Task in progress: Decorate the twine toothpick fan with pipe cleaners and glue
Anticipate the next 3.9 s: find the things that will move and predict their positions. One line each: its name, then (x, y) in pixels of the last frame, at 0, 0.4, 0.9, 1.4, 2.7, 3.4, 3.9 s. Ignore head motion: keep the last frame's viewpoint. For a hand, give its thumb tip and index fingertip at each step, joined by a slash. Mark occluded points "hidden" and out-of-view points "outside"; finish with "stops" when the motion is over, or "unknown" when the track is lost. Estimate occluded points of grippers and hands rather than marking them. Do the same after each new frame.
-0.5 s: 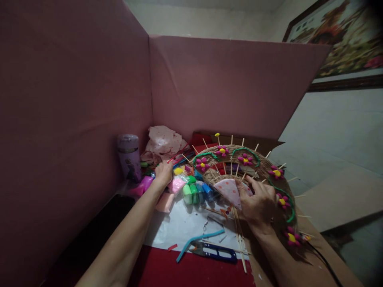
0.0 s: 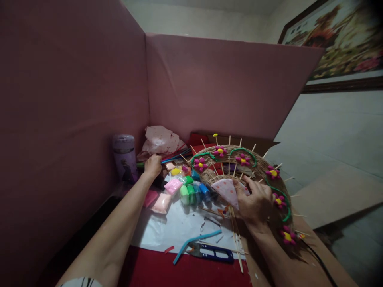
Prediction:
twine toothpick fan with flowers: (241, 177) (245, 174) (268, 166) (266, 167) (271, 165) (269, 165) (250, 174)
clear bag of multicolored clay: (197, 192) (197, 192) (215, 191) (204, 190) (195, 187) stops
left hand: (158, 162)/(163, 162) (169, 167)/(171, 169) (204, 201)/(209, 188) (199, 182)/(199, 177) (200, 154)/(205, 147) (197, 151)/(203, 146) (171, 134)/(168, 125)
right hand: (236, 181)/(243, 177) (241, 178)/(250, 175) (264, 172)/(276, 170) (265, 173)/(275, 170) (266, 171)/(278, 170) (265, 171)/(276, 170) (244, 176)/(254, 173)

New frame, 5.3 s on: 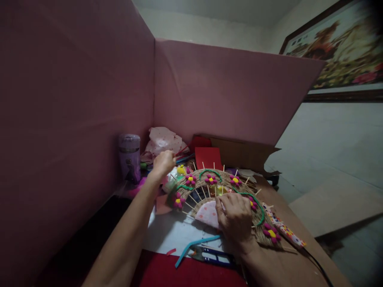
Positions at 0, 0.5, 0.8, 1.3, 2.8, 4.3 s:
bunch of blue pipe cleaners: (181, 159) (169, 161) (169, 162) (169, 157) hidden (162, 170)
left hand: (176, 160)/(177, 163) (157, 166)/(161, 161) (160, 165)/(161, 161) (158, 161)/(161, 156) unknown

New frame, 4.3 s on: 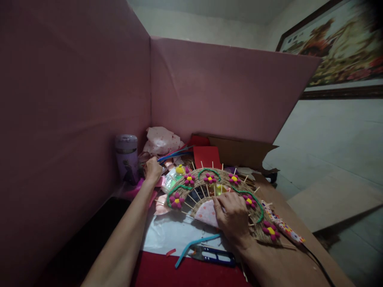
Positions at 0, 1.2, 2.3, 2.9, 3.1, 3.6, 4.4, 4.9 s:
red pipe cleaner: hidden hidden (202, 99) (233, 149) (242, 155) (252, 166) (263, 163) (244, 159)
left hand: (159, 162)/(159, 162) (165, 160)/(166, 159) (183, 137)/(184, 138) (227, 187)/(224, 185) (229, 196)/(224, 196) (225, 209)/(226, 212) (227, 213)/(228, 217) (214, 199)/(216, 201)
right hand: (215, 197)/(217, 204) (215, 197)/(216, 204) (216, 197)/(217, 203) (231, 197)/(221, 197) (226, 196)/(222, 193) unknown

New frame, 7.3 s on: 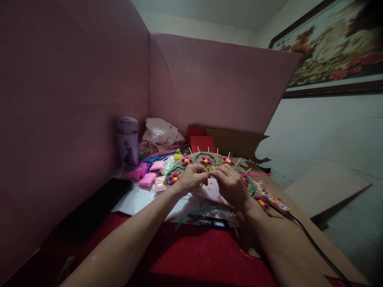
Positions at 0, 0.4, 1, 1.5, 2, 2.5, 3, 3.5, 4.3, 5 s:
red pipe cleaner: (245, 175) (253, 195) (254, 193) (266, 190) (249, 197) (262, 195) (249, 199) (258, 185) (250, 185) (255, 181)

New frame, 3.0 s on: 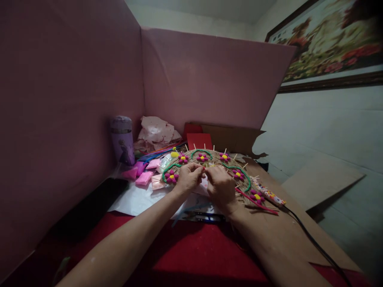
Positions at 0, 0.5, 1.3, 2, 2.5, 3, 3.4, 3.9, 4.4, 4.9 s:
red pipe cleaner: (244, 195) (253, 180) (245, 181) (249, 176) (242, 190) (246, 184) (242, 195) (242, 191) (246, 189) (244, 187)

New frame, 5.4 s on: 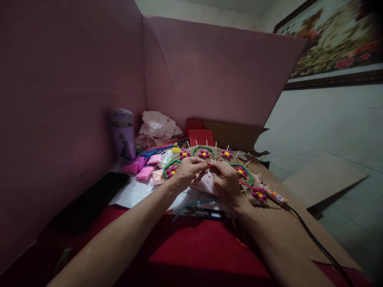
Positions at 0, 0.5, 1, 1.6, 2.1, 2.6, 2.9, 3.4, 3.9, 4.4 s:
red pipe cleaner: (245, 184) (246, 185) (242, 196) (243, 194) (206, 165) (205, 166) (242, 194) (243, 192) (207, 166) (207, 169)
left hand: (212, 164)/(207, 168) (205, 168)/(204, 169) (209, 163)/(204, 166) (207, 165)/(207, 164) (204, 166)/(206, 169) (201, 167)/(204, 170) (202, 171)/(205, 174) (203, 167)/(206, 170) (205, 168)/(205, 173) (206, 172)/(205, 178)
right hand: (211, 167)/(206, 167) (210, 171)/(206, 173) (206, 168)/(206, 175) (207, 166)/(205, 171) (207, 168)/(203, 172) (207, 169)/(204, 174) (207, 171)/(206, 177) (208, 168)/(206, 172) (209, 169)/(208, 172) (208, 172)/(211, 179)

